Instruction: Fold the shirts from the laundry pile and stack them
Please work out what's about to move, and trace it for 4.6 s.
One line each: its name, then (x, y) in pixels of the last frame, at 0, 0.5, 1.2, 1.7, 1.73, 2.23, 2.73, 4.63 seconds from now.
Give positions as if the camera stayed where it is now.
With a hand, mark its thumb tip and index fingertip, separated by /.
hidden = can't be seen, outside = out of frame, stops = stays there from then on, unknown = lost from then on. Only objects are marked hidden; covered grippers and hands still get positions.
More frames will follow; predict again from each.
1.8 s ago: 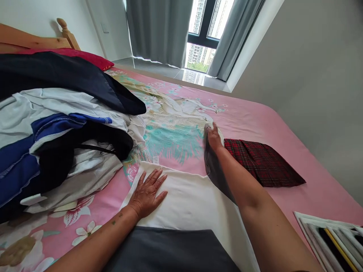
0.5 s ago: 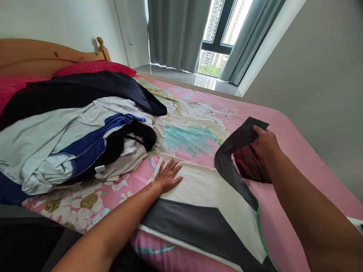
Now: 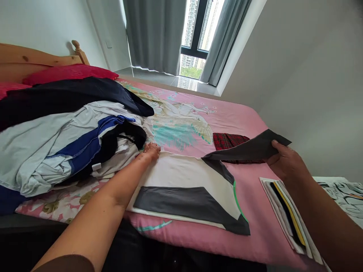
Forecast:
white shirt with gray sleeves and green collar: (188, 187) (191, 201) (193, 210) (190, 193) (193, 201) (196, 206) (193, 209) (193, 196)
left hand: (158, 153)/(160, 152) (148, 178)/(152, 179) (168, 199)/(172, 194) (213, 199)/(208, 189) (212, 196)/(206, 187) (173, 181)/(167, 172) (145, 173)/(142, 167) (220, 259)/(212, 232)
right hand: (271, 141)/(272, 139) (326, 229)/(324, 224) outside/(299, 257) unknown

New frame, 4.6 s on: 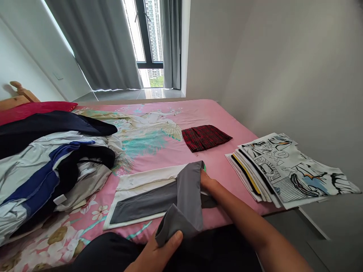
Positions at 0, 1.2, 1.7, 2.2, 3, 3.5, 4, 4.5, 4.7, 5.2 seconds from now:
white shirt with gray sleeves and green collar: (163, 193) (157, 202) (161, 200) (159, 198) (163, 195) stops
left hand: (177, 233)/(177, 216) (160, 210)/(160, 208) (130, 190)/(127, 192) (125, 188)/(126, 187) (170, 201)/(172, 201) (172, 194)/(173, 194) (173, 196)/(174, 195) (173, 196)/(175, 197) (164, 188)/(170, 182) (168, 187)/(164, 176)
right hand: (191, 179)/(188, 174) (206, 174)/(204, 171) (205, 185)/(202, 181) (196, 184)/(193, 180) (195, 168)/(192, 167) (193, 167)/(193, 170) (192, 169)/(193, 170) (195, 168)/(195, 168) (189, 171)/(186, 169) (201, 171)/(201, 165)

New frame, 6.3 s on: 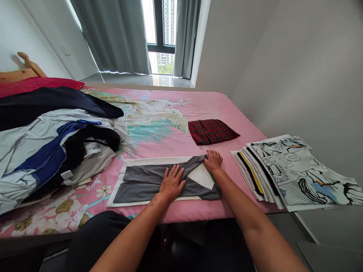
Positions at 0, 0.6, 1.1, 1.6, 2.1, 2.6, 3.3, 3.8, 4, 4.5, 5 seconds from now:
white shirt with gray sleeves and green collar: (164, 181) (166, 183) (166, 183) (166, 183) (165, 187) (165, 188) (166, 187) (171, 182) (182, 179) (192, 177) (194, 176)
left hand: (185, 181)/(184, 169) (186, 181)/(185, 169) (151, 172)/(152, 163) (129, 173)/(130, 166) (115, 182)/(114, 187) (113, 190)/(118, 190) (123, 186)/(121, 178) unknown
right hand: (206, 157)/(208, 151) (200, 161)/(203, 156) (187, 178)/(185, 168) (173, 183)/(175, 171) (173, 184)/(175, 173) (138, 192)/(137, 181) (128, 187)/(127, 177) (131, 180)/(131, 169) unknown

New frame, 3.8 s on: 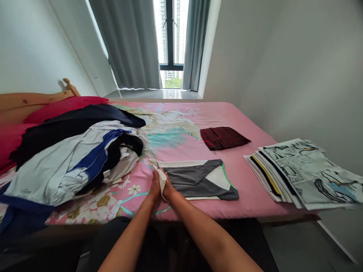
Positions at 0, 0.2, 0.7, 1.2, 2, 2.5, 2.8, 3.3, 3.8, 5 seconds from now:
white shirt with gray sleeves and green collar: (193, 180) (204, 176) (211, 176) stops

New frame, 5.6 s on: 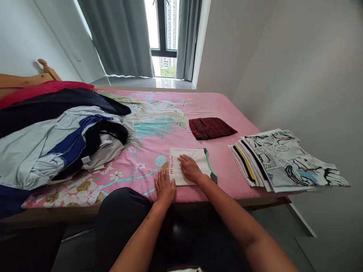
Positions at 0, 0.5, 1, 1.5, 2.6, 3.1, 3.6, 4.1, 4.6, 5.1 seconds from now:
white shirt with gray sleeves and green collar: (190, 166) (190, 166) (190, 166) (187, 167) (166, 148) (181, 166) (181, 166) (184, 186) (186, 200) (180, 159)
left hand: (172, 180)/(167, 170) (170, 184)/(165, 175) (172, 182)/(167, 178) (162, 177)/(164, 172) (181, 144)/(181, 136) (198, 186)/(197, 185) (194, 174)/(198, 182) (183, 209)/(183, 201) (163, 218)/(174, 205) (168, 171)/(168, 166)
right hand: (181, 164)/(178, 158) (169, 148)/(173, 151) (165, 146)/(170, 150) (173, 155)/(170, 154) unknown

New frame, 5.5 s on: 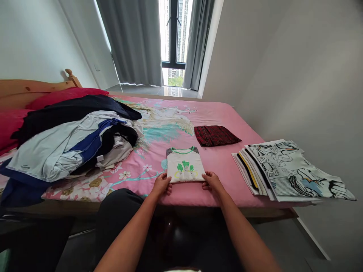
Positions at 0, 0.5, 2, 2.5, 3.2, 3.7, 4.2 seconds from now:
white shirt with gray sleeves and green collar: (185, 165) (186, 178) (183, 181) stops
left hand: (174, 177)/(170, 175) (168, 189)/(171, 185) (163, 160)/(164, 157) (167, 157)/(166, 157) (169, 160)/(167, 159) (164, 155)/(164, 153) (179, 169)/(174, 160)
right hand: (202, 175)/(204, 173) (210, 183)/(208, 180) (190, 166)/(194, 159) stops

